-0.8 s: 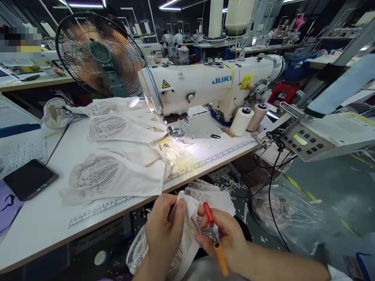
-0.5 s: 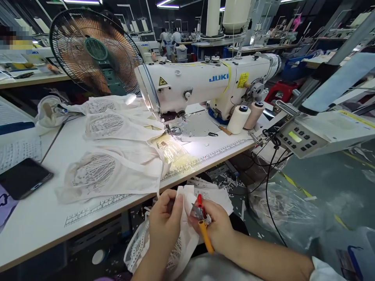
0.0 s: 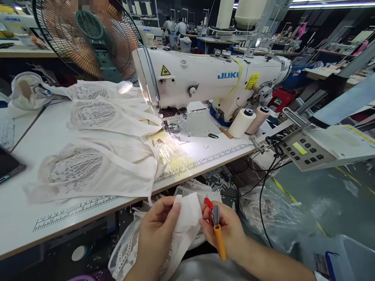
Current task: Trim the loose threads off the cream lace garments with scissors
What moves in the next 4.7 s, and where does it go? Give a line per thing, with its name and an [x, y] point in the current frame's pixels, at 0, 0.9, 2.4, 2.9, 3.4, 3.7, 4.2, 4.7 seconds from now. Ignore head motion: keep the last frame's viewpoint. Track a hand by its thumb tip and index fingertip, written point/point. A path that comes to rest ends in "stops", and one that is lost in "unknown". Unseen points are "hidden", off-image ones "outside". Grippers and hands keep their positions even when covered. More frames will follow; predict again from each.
red and orange handled scissors: [216, 222] [214, 194] hidden hidden [274, 219] [232, 210] [230, 195] [198, 214]
cream lace bra: [175, 246] [139, 231] [130, 238] [125, 236] [133, 239] [139, 237] [144, 240] [159, 245]
left hand: [182, 203]/[179, 203] [187, 199]/[185, 202] [185, 203]/[183, 211] [176, 202]/[175, 210] [179, 204]/[178, 213] [186, 205]/[187, 215] [189, 213]/[178, 190] [117, 274]/[116, 264]
right hand: [200, 221]/[205, 225] [202, 209]/[207, 201] unknown

